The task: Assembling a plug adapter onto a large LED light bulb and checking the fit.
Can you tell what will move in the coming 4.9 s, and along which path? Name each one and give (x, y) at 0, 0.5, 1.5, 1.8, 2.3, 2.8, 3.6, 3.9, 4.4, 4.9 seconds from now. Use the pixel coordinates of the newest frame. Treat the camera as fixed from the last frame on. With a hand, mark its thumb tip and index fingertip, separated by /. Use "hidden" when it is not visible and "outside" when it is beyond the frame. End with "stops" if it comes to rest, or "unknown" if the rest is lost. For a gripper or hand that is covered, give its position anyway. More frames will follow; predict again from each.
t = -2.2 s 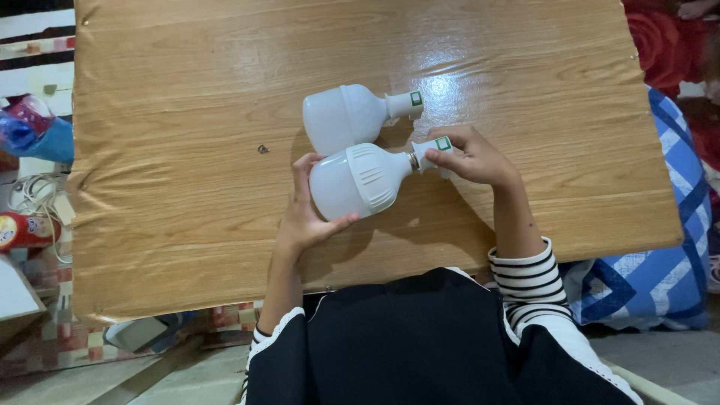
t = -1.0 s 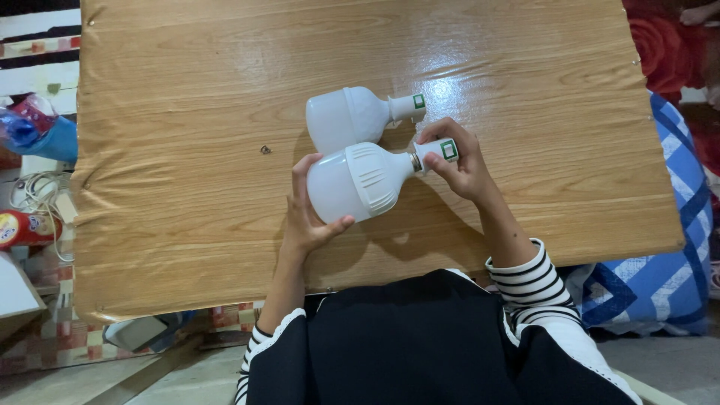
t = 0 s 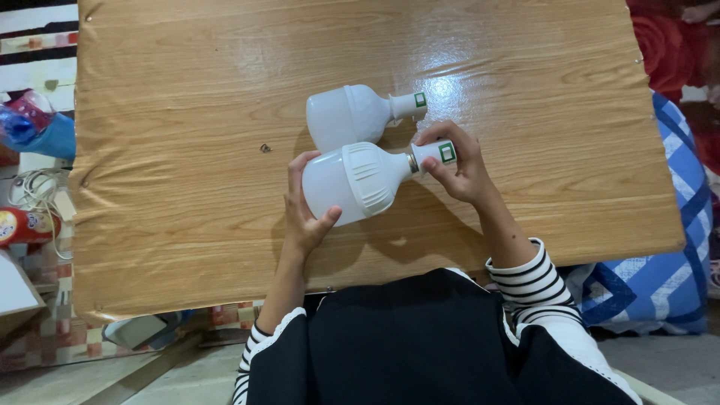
left hand: (341, 207)/(316, 153) (353, 211)/(313, 153) (356, 211)/(315, 153) (356, 211)/(315, 153) (352, 214)/(312, 155) (360, 219)/(313, 157) (370, 220)/(319, 161) (374, 217)/(319, 156) (363, 231)/(309, 154) (356, 217)/(309, 150)
right hand: (421, 160)/(423, 143) (422, 148)/(421, 143) (421, 145)/(421, 144) (421, 146)/(423, 144) (453, 141)/(425, 142) (450, 140)/(428, 142) (448, 132)/(426, 143) (449, 126)/(429, 139) (435, 159)/(429, 139) (437, 140)/(418, 136)

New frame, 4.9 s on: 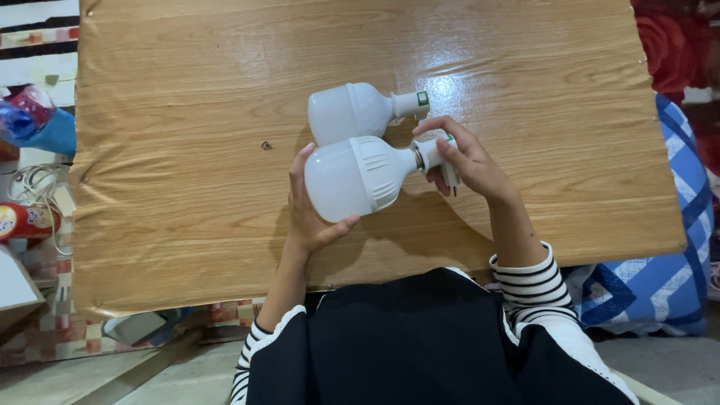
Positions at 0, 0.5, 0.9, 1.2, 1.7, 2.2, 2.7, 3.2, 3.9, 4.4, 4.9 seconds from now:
white two-pin plug adapter: (438, 152) (435, 153) (435, 158) (435, 154) (434, 149) (437, 145) (447, 136) (449, 142) (445, 150) (454, 144) (444, 148)
left hand: (358, 216)/(311, 149) (333, 206)/(303, 145) (332, 201)/(308, 146) (338, 201)/(311, 146) (350, 207)/(318, 153) (345, 219)/(307, 144) (352, 205)/(314, 139) (351, 210)/(322, 140) (325, 195)/(328, 150) (341, 204)/(317, 137) (344, 206)/(326, 142)
right hand: (439, 140)/(419, 135) (464, 187)/(436, 138) (439, 187)/(425, 146) (431, 168)/(420, 147) (431, 148)/(418, 145) (441, 133)/(424, 145) (426, 157)/(426, 133) (420, 167)/(432, 139) (416, 177)/(428, 146) (425, 167)/(437, 139) (417, 171)/(426, 141)

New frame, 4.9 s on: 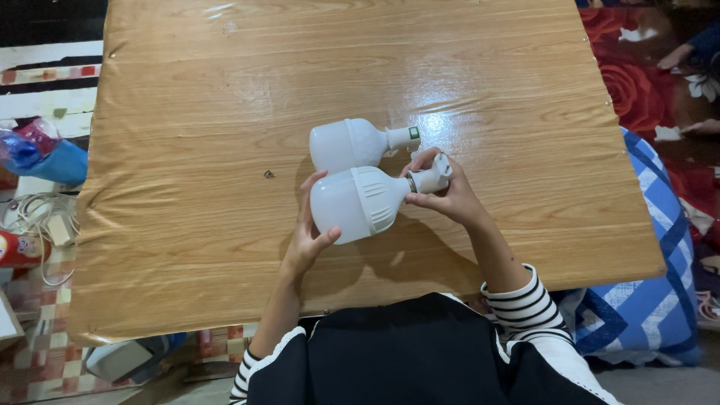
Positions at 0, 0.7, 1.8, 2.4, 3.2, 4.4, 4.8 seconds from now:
left hand: (339, 232)/(322, 172) (327, 223)/(317, 174) (324, 226)/(311, 175) (338, 242)/(312, 175) (334, 241)/(316, 181) (368, 253)/(318, 182) (355, 245)/(310, 180)
right hand: (407, 198)/(415, 171) (405, 209)/(406, 180) (419, 184)/(413, 170) (424, 179)/(417, 167) (437, 164)/(419, 165) (445, 162)/(426, 171) (452, 176)/(428, 165)

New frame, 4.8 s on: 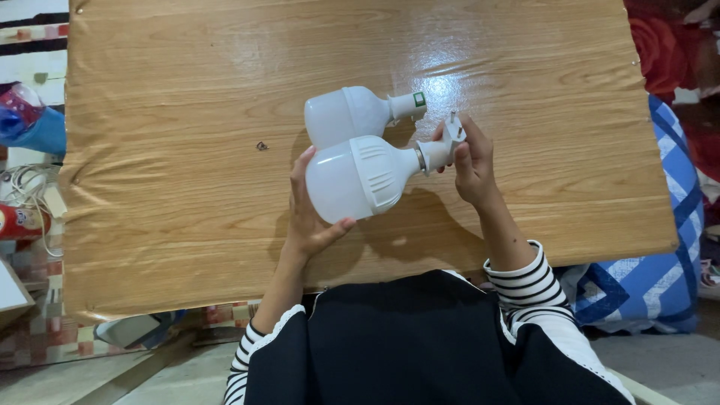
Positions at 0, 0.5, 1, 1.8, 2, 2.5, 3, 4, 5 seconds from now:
white LED bulb with ribbed collar: (356, 179) (355, 177) (356, 181) (358, 188) (368, 193) (383, 194) (368, 200) (379, 197) (369, 203)
white two-pin plug adapter: (442, 150) (443, 149) (439, 152) (445, 170) (452, 181) (461, 181) (439, 181) (453, 181) (446, 190)
left hand: (357, 222)/(309, 151) (348, 229)/(284, 155) (353, 226)/(307, 157) (352, 225)/(312, 157) (364, 227)/(325, 161) (380, 216)/(339, 161) (360, 216)/(326, 175) (371, 231)/(335, 177) (344, 229)/(328, 177)
right hand: (464, 148)/(438, 136) (465, 150)/(438, 138) (458, 139)/(433, 145) (465, 160)/(441, 159) (470, 171)/(446, 171) (487, 165)/(453, 175) (455, 170)/(428, 179) (475, 176)/(444, 175) (466, 194)/(439, 182)

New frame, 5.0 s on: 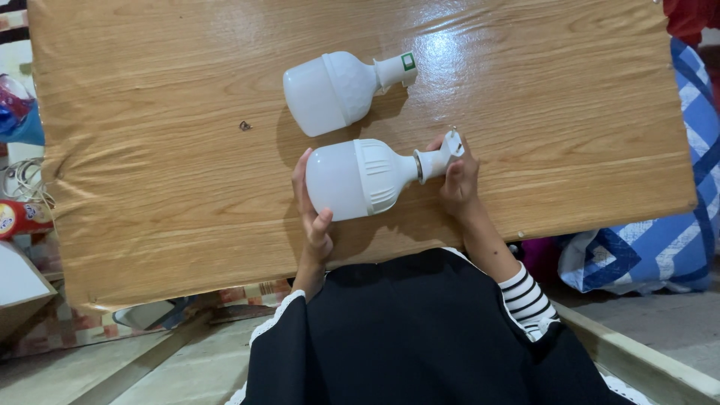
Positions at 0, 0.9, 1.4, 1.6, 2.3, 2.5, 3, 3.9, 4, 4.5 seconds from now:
right hand: (460, 164)/(433, 149) (456, 161)/(429, 152) (451, 152)/(419, 143) (452, 152)/(423, 156) (447, 143)/(419, 151) (444, 143)/(417, 152) (444, 144)/(416, 152) (445, 149)/(421, 153) (445, 149)/(420, 154) (446, 151)/(419, 147)

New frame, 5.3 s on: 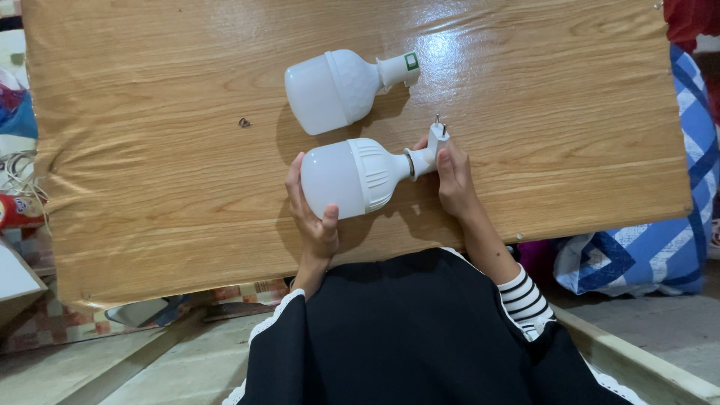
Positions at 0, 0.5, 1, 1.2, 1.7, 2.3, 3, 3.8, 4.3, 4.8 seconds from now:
left hand: (333, 205)/(300, 155) (333, 203)/(300, 155) (334, 203)/(300, 155) (338, 206)/(302, 156) (351, 215)/(307, 156) (331, 210)/(304, 153) (317, 206)/(301, 154) (334, 214)/(306, 152) (333, 210)/(309, 154) (339, 216)/(307, 157)
right hand: (446, 148)/(419, 151) (445, 146)/(418, 149) (445, 146)/(419, 150) (446, 149)/(419, 151) (455, 144)/(423, 153) (451, 164)/(423, 149) (441, 164)/(422, 142) (452, 159)/(425, 146) (455, 168)/(429, 147) (457, 161)/(426, 153)

